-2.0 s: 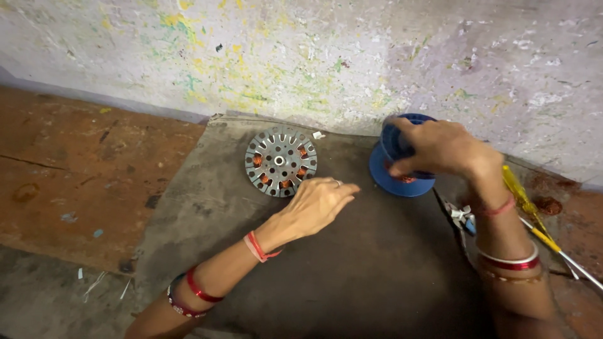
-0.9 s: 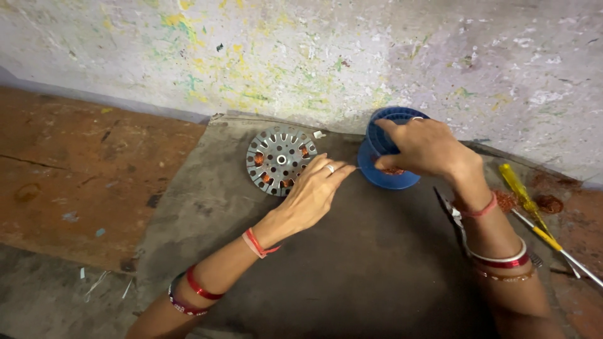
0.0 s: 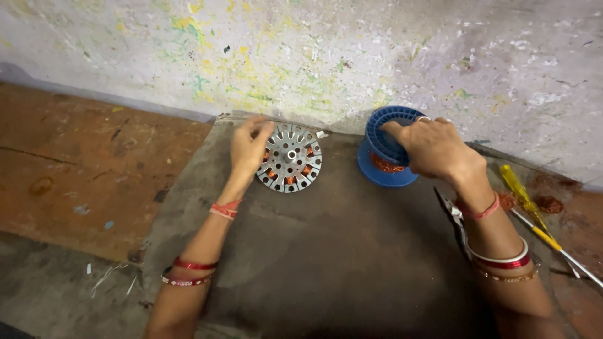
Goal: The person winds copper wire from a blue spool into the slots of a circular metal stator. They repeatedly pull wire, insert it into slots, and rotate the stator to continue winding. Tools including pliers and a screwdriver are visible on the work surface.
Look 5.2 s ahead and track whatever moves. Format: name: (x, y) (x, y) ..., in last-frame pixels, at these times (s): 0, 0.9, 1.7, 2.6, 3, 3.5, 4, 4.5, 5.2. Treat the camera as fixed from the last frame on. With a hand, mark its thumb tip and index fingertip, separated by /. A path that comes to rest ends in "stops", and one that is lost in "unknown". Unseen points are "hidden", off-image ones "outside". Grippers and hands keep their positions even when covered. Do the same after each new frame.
round metal stator: (288, 158) (294, 168) (294, 171) (284, 163) (288, 165) (294, 170) (295, 171) (286, 164) (290, 166)
thin copper wire strand: hidden (327, 169) (335, 164) hidden hidden (333, 165) (337, 164) stops
left hand: (274, 122)/(268, 116) (294, 137)/(291, 142) (294, 142)/(285, 154) (272, 128)/(265, 148) (285, 132)/(283, 141) (297, 141)/(283, 154) (300, 146)/(286, 157) (277, 130)/(279, 139) (288, 134)/(284, 146)
right hand: (420, 154)/(391, 129) (329, 172)/(330, 163) (342, 164)/(345, 167) (343, 167)/(345, 158) (335, 180)/(327, 153) (340, 168)/(343, 166) (347, 162)/(350, 164) (348, 164)/(352, 169) (330, 176)/(331, 152)

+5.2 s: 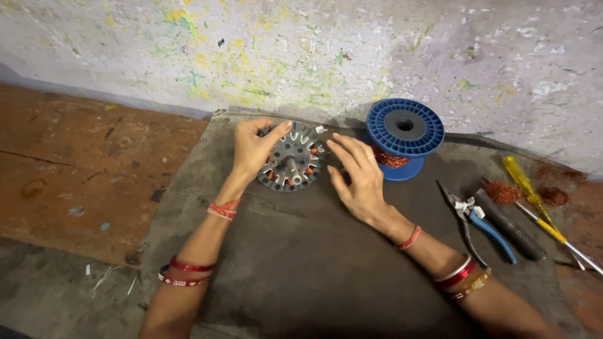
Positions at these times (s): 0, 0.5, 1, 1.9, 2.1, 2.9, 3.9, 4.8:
left hand: (288, 124)/(283, 137) (302, 138)/(288, 150) (289, 124)/(282, 138) (289, 124)/(277, 142) (292, 128)/(279, 144) (285, 121)/(277, 140) (301, 132)/(286, 140) (303, 136)/(287, 144)
right hand: (332, 167)/(332, 143) (346, 154)/(350, 153) (341, 159)/(343, 158) (329, 167)/(335, 148) (342, 156)/(343, 154) (340, 166)/(347, 132) (334, 154)/(336, 141) (339, 155)/(342, 153)

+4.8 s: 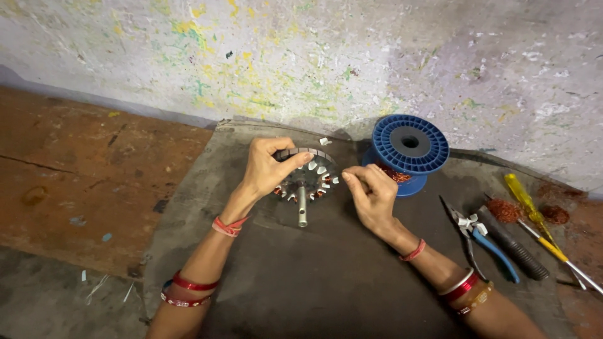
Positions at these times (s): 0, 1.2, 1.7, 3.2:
round metal stator: (301, 177) (291, 168) (297, 174) (291, 167)
left hand: (309, 155)/(292, 163) (285, 133)/(282, 148) (297, 142)/(283, 156) (282, 131)/(278, 149)
right hand: (344, 173)/(347, 172) (351, 169)/(354, 156) (335, 179)/(339, 170) (343, 179)/(354, 153)

